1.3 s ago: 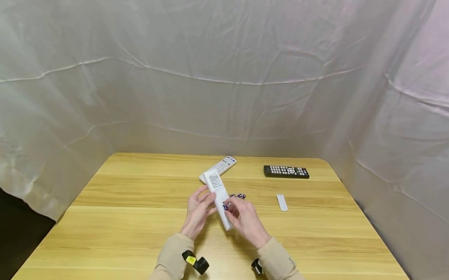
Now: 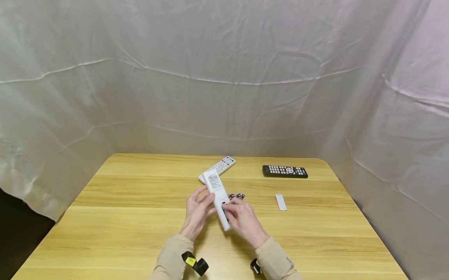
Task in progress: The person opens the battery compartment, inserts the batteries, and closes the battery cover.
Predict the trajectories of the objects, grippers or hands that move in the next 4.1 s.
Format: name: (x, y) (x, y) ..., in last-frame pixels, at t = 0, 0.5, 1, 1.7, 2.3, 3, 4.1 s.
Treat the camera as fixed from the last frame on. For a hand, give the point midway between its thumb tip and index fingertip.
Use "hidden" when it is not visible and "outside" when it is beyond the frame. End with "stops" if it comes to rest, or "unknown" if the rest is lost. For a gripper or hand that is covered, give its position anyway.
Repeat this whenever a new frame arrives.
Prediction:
right hand: (225, 210) (223, 209) (221, 209) (236, 199) (253, 194) (275, 191) (279, 194)

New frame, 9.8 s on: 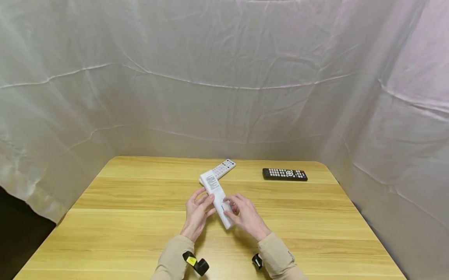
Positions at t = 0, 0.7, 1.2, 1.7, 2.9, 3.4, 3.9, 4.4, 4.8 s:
white remote control: (218, 199) (219, 200) (220, 200) (220, 201) (219, 200) (218, 200) (211, 197) (197, 193) (181, 188)
right hand: (226, 207) (226, 208) (226, 209) (227, 209) (232, 201) (234, 199) stops

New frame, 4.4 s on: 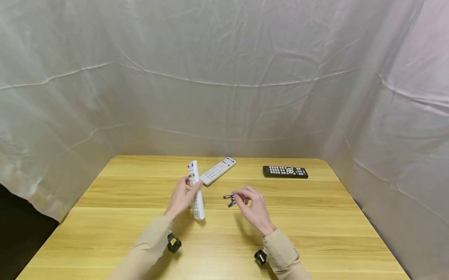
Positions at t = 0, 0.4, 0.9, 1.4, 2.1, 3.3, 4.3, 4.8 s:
white remote control: (196, 191) (180, 185) (173, 180) (172, 182) stops
left hand: (197, 180) (186, 178) (178, 177) (177, 178) (176, 179) (217, 172) (218, 173) (213, 169)

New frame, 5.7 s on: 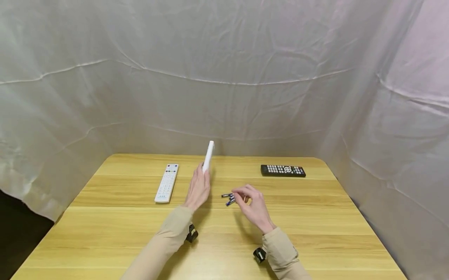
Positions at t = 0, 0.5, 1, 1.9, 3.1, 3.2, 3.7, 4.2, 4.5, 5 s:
white remote control: (206, 166) (206, 168) (207, 174) (208, 184) (217, 197) stops
white battery cover: hidden hidden (208, 189) (215, 198) (223, 210) stops
left hand: (207, 166) (206, 168) (207, 172) (205, 179) (212, 189) stops
right hand: (234, 194) (234, 193) (234, 193) (234, 194) (225, 204) stops

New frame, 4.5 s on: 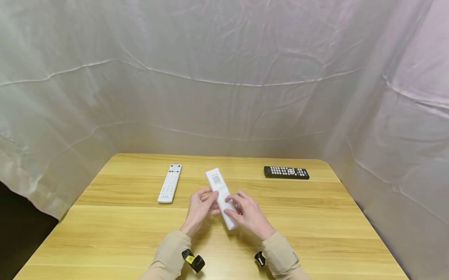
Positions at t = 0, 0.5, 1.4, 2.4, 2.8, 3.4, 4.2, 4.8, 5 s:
white battery cover: (228, 212) (228, 212) (228, 212) (230, 215) (231, 216) (232, 216) (233, 211) (234, 207) (237, 205)
right hand: (227, 207) (227, 207) (227, 207) (230, 211) (230, 212) (231, 212) (231, 209) (232, 205) (236, 203)

